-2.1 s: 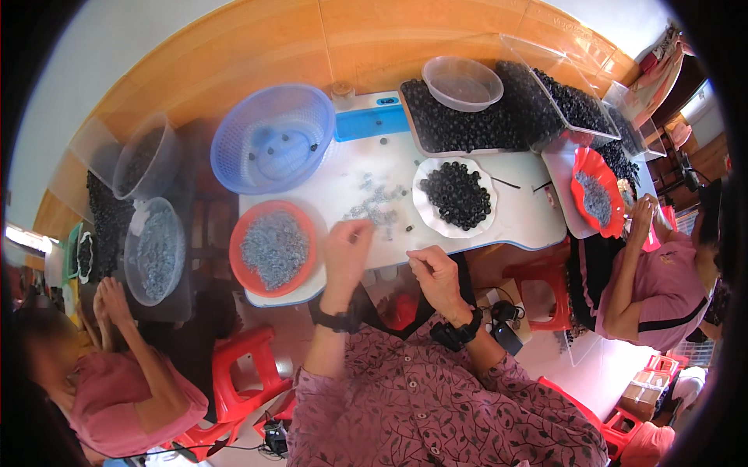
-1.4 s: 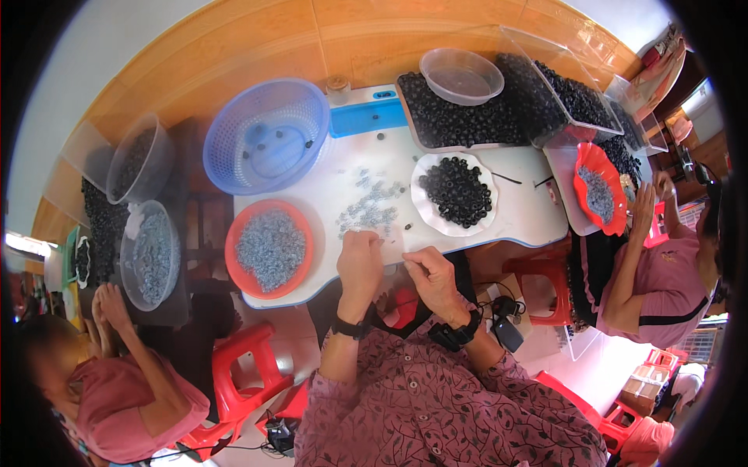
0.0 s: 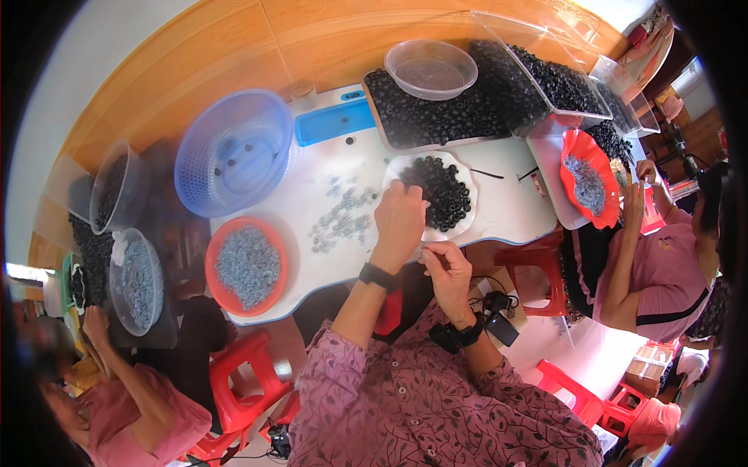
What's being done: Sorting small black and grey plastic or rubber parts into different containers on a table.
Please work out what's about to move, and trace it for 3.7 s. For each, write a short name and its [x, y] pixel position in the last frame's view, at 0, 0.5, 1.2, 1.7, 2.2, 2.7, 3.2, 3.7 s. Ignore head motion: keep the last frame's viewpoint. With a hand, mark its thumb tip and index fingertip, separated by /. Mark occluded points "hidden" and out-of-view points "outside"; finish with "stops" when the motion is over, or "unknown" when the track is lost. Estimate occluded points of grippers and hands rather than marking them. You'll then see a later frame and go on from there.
small black plastic cap: hidden [417, 210] [372, 269] [377, 275] [377, 277] [369, 275] [361, 275] [360, 272]
small translucent grey insert: [423, 248] [423, 246] [397, 264] [378, 272] hidden hidden hidden hidden
left hand: [424, 202]/[417, 195] [407, 221]/[411, 210] [362, 273]/[370, 257] [367, 279]/[374, 267] [373, 279]/[376, 268] [363, 277]/[367, 266] [354, 277]/[358, 265] [353, 275]/[357, 264]
right hand: [426, 253]/[425, 248] [426, 252]/[425, 246] [403, 269]/[401, 261] [388, 279]/[383, 270] [385, 282]/[381, 272] [379, 257]/[380, 252] [373, 246]/[375, 244] [393, 239]/[391, 231]

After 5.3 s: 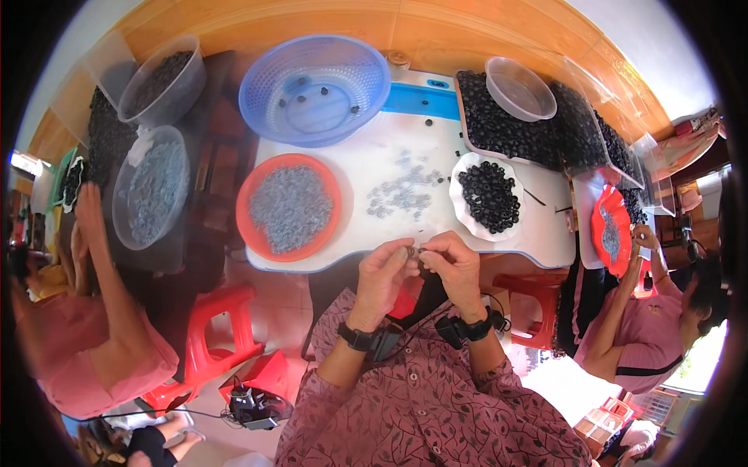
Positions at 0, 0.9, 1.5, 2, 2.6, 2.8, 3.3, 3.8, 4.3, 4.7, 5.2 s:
small black plastic cap: [410, 251] [414, 253] [416, 252] [417, 253] [413, 254] [409, 255] [399, 257] [393, 253] [359, 184] hidden hidden
left hand: [402, 252]/[411, 240] [404, 252]/[411, 242] [403, 254]/[412, 242] [407, 255]/[414, 243] [406, 258]/[408, 247] [406, 259]/[406, 249] [393, 257]/[403, 245] [388, 252]/[399, 242] [352, 178]/[370, 176] [337, 131]/[350, 127] [315, 117]/[331, 119]
right hand: [425, 253]/[426, 249] [419, 258]/[420, 248] [424, 257]/[424, 249] [424, 257]/[424, 249] [416, 263]/[417, 255] [414, 264]/[414, 257] [427, 259]/[425, 251] [424, 257]/[424, 250] [430, 256]/[427, 250] [433, 259]/[433, 253] [482, 243]/[485, 235]

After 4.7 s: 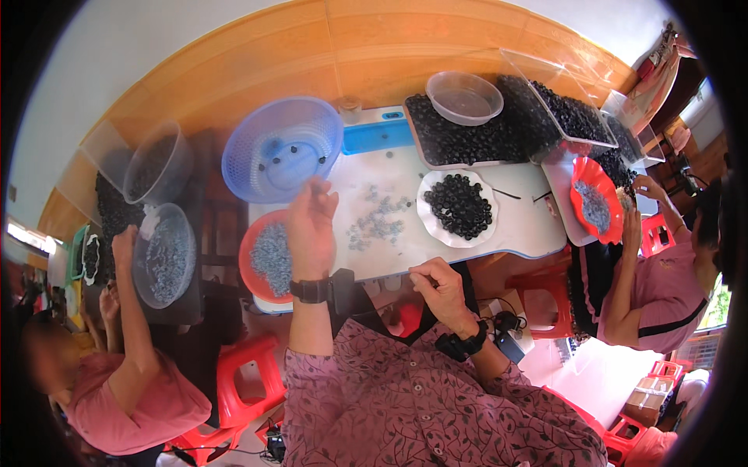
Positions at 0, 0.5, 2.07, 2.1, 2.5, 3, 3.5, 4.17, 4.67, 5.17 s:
small black plastic cap: hidden hidden [432, 231] [430, 232] [417, 249] [398, 270] [394, 275] [382, 275] stops
left hand: [302, 186]/[314, 179] [284, 178]/[298, 176] [393, 269]/[398, 262] [397, 269]/[401, 262] [405, 266]/[410, 259] [393, 272]/[400, 258] [387, 280]/[394, 261] [377, 279]/[382, 265] stops
right hand: [416, 276]/[414, 272] [459, 251]/[460, 243] [434, 239]/[438, 233] [434, 240]/[438, 234] [417, 270]/[417, 263] [431, 251]/[431, 243] [428, 257]/[429, 253] [409, 256]/[411, 239] [410, 261]/[411, 245] [409, 257]/[405, 250]

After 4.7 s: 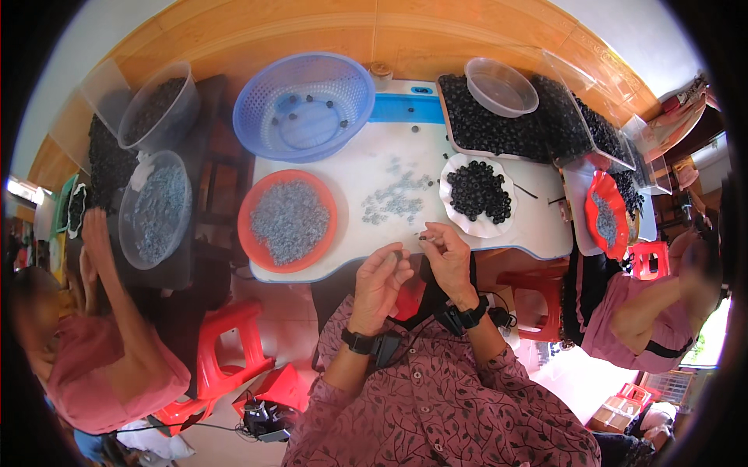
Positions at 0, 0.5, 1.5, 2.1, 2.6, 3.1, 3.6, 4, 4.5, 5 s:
small translucent grey insert: [422, 237] [419, 232] [417, 228] [410, 225] [406, 235] [401, 246] [403, 250] [404, 250] stops
right hand: [424, 243]/[428, 226] [425, 238]/[422, 231] [426, 230]/[423, 223] [420, 230]/[416, 223] [419, 231]/[412, 224] [412, 249]/[407, 241] [412, 251]/[408, 243] [411, 256]/[407, 244] stops

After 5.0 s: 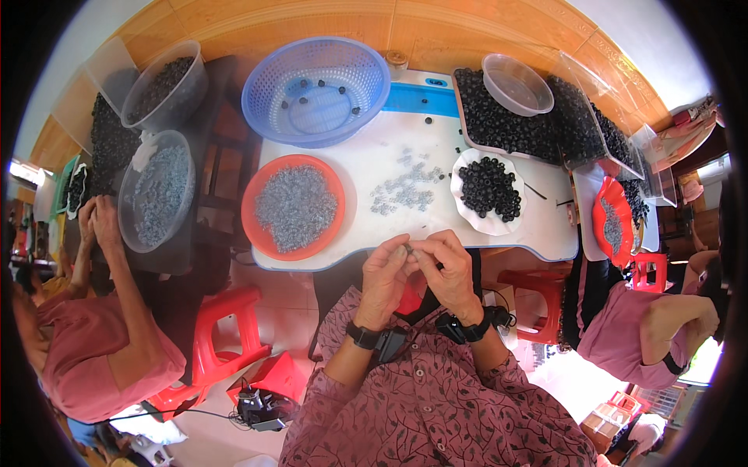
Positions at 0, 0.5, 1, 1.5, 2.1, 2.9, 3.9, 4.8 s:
left hand: [401, 250]/[407, 236] [400, 250]/[408, 238] [406, 250]/[413, 239] [409, 253]/[415, 241] [409, 253]/[415, 243] [406, 253]/[412, 242] [409, 259]/[414, 251] [389, 255]/[402, 246]
right hand: [420, 252]/[416, 243] [424, 253]/[429, 242] [429, 254]/[431, 247] [427, 255]/[428, 248] [425, 256]/[428, 249] [425, 259]/[424, 251] [420, 267]/[422, 259] [428, 262]/[426, 252]

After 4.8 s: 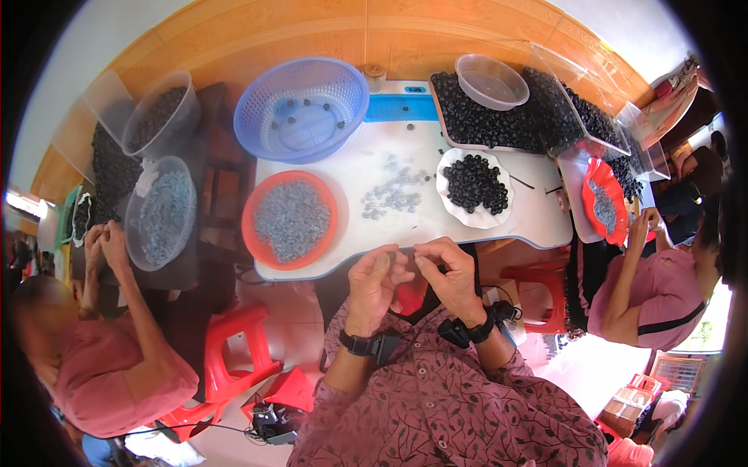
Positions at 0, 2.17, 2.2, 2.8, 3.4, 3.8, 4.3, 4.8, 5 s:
small black plastic cap: [392, 257] [337, 116] stops
small black plastic cap: hidden hidden hidden hidden [449, 197] [422, 210] [409, 235] [414, 244] [414, 244]
left hand: [383, 257]/[395, 247] [405, 228]/[404, 229] [410, 229]/[408, 231] [443, 205]/[441, 199] [452, 203]/[449, 193] [419, 212]/[423, 199] [399, 237]/[407, 223] [406, 248]/[411, 234] [406, 249]/[411, 233]
right hand: [421, 259]/[418, 250] [426, 242]/[425, 234] [428, 241]/[426, 232] [446, 238]/[448, 232] [445, 239]/[448, 235] [440, 243]/[442, 238] [435, 245]/[436, 238] stops

